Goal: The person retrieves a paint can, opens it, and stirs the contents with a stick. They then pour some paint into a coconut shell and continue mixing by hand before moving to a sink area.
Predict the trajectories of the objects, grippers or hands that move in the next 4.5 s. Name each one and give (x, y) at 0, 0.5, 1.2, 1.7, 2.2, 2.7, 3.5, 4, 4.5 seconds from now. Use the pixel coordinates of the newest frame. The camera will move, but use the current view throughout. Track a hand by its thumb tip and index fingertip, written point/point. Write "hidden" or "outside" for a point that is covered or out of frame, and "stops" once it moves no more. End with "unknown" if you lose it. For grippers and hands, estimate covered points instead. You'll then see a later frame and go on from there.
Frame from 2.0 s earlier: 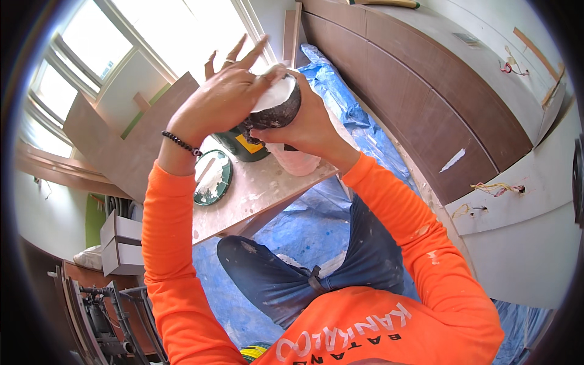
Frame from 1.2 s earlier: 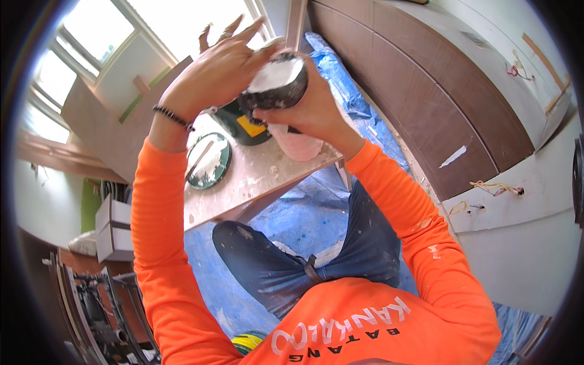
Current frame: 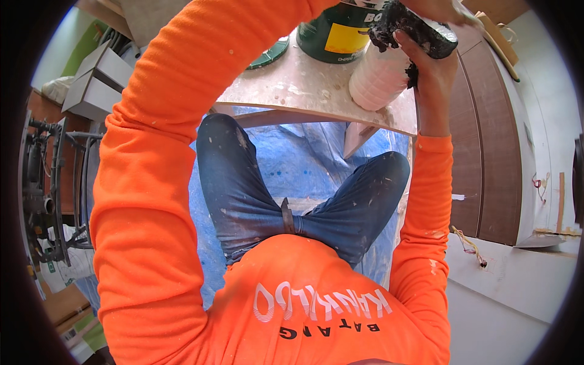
black paint-spattered cup of white paint: (416, 32) (417, 31) (426, 35) (434, 38) (433, 35) (435, 38) (430, 33) (432, 34) (431, 38)
left hand: (479, 29)/(428, 14) (426, 29)/(433, 12) (422, 18)/(424, 11) (429, 15)/(406, 9) (441, 20)/(401, 16) (436, 17)/(401, 18) outside/(390, 5) outside/(396, 7) outside
right hand: (400, 38)/(412, 19) (389, 41)/(416, 21) (380, 47)/(424, 20) (385, 44)/(425, 20) (384, 43)/(426, 20) (385, 43)/(427, 20) (378, 47)/(434, 18) (382, 57)/(445, 21) (391, 56)/(439, 24)

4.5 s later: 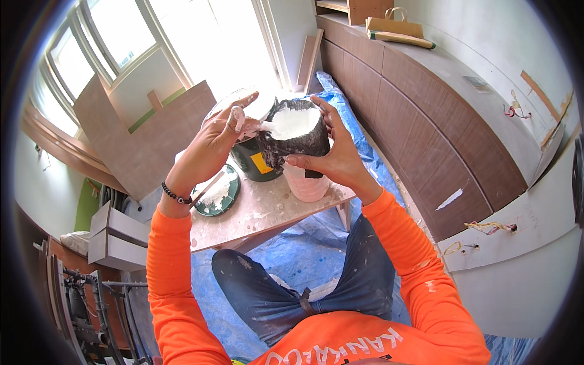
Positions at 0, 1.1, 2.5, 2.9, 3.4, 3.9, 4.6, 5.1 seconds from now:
left hand: (237, 108)/(261, 115) (177, 94)/(190, 87) unknown
right hand: (288, 165)/(312, 97) (354, 111)/(341, 68) unknown

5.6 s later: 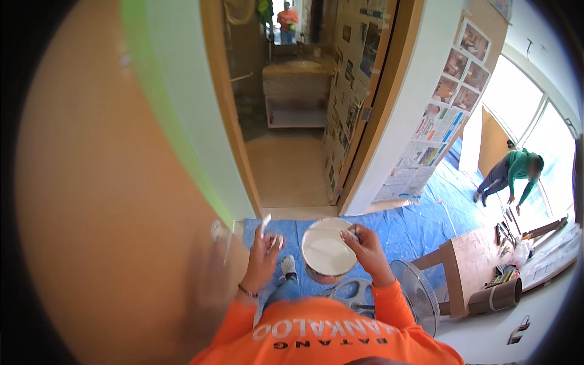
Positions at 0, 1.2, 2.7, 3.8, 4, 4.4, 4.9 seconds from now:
green paint can with yellow label and white handle: (328, 250) (301, 48) (307, 58) (306, 58) (306, 58) (305, 57) (308, 49)
left hand: (279, 237)/(267, 216) (266, 63)/(263, 61) (302, 51)/(298, 51) (305, 74)/(304, 76) (305, 76)/(304, 78) (303, 76)/(301, 77) (306, 70)/(307, 71)
right hand: (342, 233)/(343, 238) (310, 37)/(310, 38) (313, 54)/(312, 55) (311, 53)/(309, 55) (311, 53)/(309, 55) (310, 52)/(307, 54) (317, 44)/(313, 46)

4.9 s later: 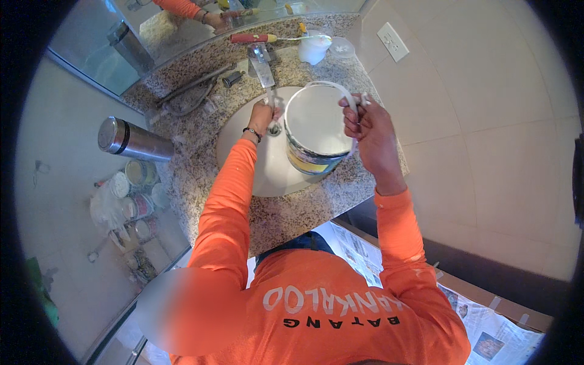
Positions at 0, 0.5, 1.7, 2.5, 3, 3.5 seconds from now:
green paint can with yellow label and white handle: (319, 128) (365, 133) (411, 156) (420, 162) (419, 176) (430, 229)
left hand: (272, 104)/(276, 101) (270, 101)/(272, 106) (272, 100)/(276, 102) (261, 95)/(265, 93) (258, 119)/(256, 114) (265, 72)/(263, 57)
right hand: (366, 96)/(343, 102) (444, 121)/(418, 116) (470, 157)/(449, 149) (467, 164)/(448, 154) (468, 184)/(449, 173) (459, 245)/(448, 233)

